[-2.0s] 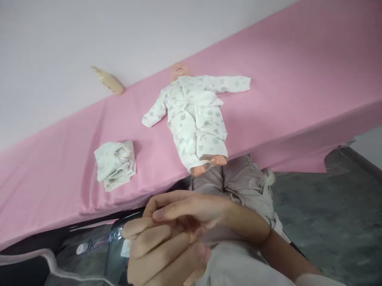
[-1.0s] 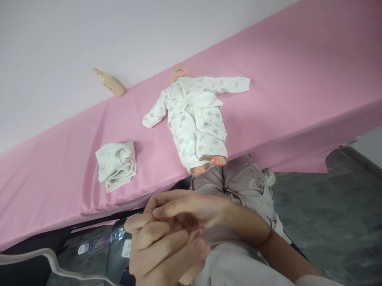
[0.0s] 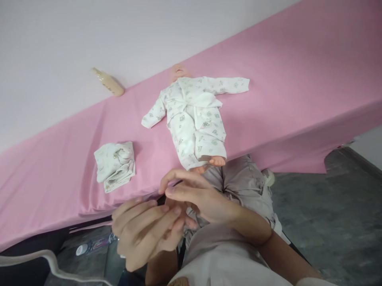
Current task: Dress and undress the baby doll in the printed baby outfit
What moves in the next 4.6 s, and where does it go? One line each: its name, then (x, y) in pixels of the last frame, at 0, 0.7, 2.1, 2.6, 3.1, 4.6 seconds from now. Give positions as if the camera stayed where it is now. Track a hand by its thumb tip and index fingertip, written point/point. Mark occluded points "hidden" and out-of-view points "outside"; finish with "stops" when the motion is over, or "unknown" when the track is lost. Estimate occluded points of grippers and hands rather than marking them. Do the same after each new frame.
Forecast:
left hand: (178, 213)/(173, 214) (164, 188)/(164, 183) (160, 188)/(165, 180) (157, 193)/(161, 185) (163, 190)/(162, 196) (161, 186)/(162, 184)
right hand: (161, 192)/(162, 194) (164, 202)/(156, 181) (160, 196)/(157, 174) (157, 197)/(156, 175) (150, 204)/(154, 179) (171, 190)/(159, 180)

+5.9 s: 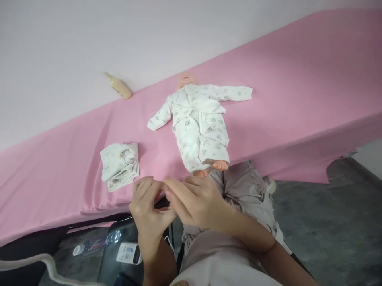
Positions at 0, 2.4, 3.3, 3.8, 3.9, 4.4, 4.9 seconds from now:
left hand: (166, 191)/(165, 199) (189, 243)/(160, 285) (167, 236)/(154, 284) (158, 216)/(155, 227) (153, 210)/(152, 223) (159, 187)/(159, 185) (165, 176)/(166, 183)
right hand: (173, 192)/(167, 182) (171, 263)/(160, 254) (161, 257)/(162, 243) (167, 248)/(155, 224) (161, 250)/(153, 213) (163, 214)/(154, 190) (171, 198)/(158, 183)

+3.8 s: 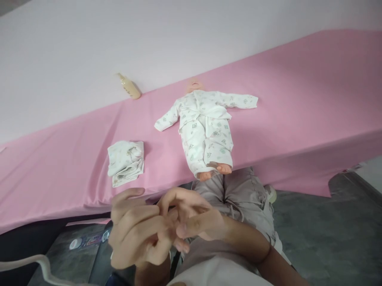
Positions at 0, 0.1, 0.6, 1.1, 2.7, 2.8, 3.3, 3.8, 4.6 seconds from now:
left hand: (165, 210)/(162, 221) (161, 204)/(160, 216) (166, 184)/(167, 182) (172, 174)/(174, 180) (194, 91)/(196, 91) (193, 91)/(196, 90) (193, 85)/(191, 83) (195, 87)/(193, 85) (191, 85)/(193, 81)
right hand: (176, 238)/(163, 217) (169, 240)/(162, 207) (171, 208)/(164, 185) (178, 195)/(168, 178) (200, 88)/(197, 87) (201, 88)/(198, 88) (197, 83)/(193, 85) (198, 87)/(194, 88) (198, 85)/(194, 73)

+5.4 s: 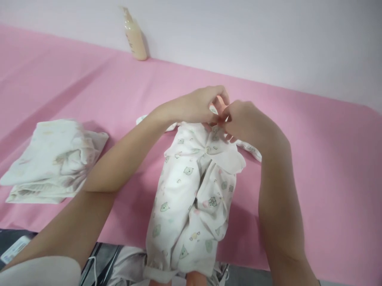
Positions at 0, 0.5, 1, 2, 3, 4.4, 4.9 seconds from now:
white printed baby top: (210, 137) (202, 144) (160, 205) hidden hidden hidden hidden
left hand: (219, 121)/(228, 109) (211, 129)/(227, 123) unknown
right hand: (225, 124)/(221, 119) (223, 138)/(223, 133) (216, 137)/(212, 136) (218, 148)/(215, 145) (209, 159)/(209, 159) (214, 154)/(222, 154) (217, 160)/(219, 156)

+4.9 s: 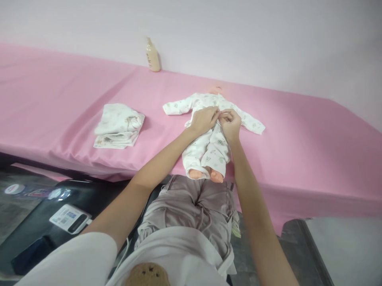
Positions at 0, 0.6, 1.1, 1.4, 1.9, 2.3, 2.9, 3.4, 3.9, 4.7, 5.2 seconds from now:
white printed baby top: (215, 102) (215, 105) (217, 103) (182, 110) stops
white printed baby pants: (208, 149) (208, 149) (208, 149) (208, 145) (207, 145) (207, 145) (208, 153) (208, 156) (207, 168) (180, 249) (147, 255)
left hand: (219, 112)/(218, 115) (207, 105)/(204, 107) (208, 108)/(211, 102) (217, 115)/(213, 101) (215, 117)/(207, 99) (215, 119)/(211, 114) (213, 169)/(211, 132) (208, 174)/(209, 142) (197, 170)/(209, 155) (187, 233)/(198, 221) (157, 248)/(185, 209)
right hand: (220, 117)/(221, 114) (218, 121)/(217, 111) (242, 115)/(248, 108) (220, 115)/(222, 109) (221, 118)/(224, 105) (221, 122)/(220, 109) (222, 146)/(223, 140) (207, 181)/(226, 155) (216, 177)/(220, 167) unknown

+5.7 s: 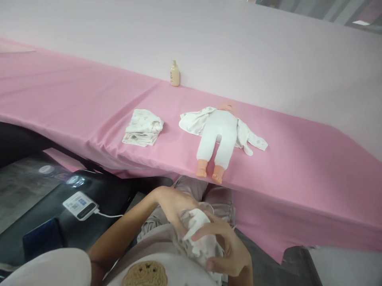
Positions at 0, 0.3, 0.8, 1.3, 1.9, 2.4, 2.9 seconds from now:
white printed baby pants: (198, 234) (195, 218) (198, 225) (200, 235) (198, 218) (219, 226) (240, 227)
left hand: (183, 237)/(199, 225) (201, 190)/(200, 198) (194, 212)/(206, 209) (182, 234)/(171, 224) (171, 195)/(166, 193) (230, 201)/(222, 192) (225, 212)/(243, 208)
right hand: (208, 263)/(193, 242) (211, 208)/(203, 200) (207, 215)/(206, 227) (232, 265)/(233, 262) (248, 233)/(250, 237) (240, 201)/(242, 200) (253, 227)/(254, 225)

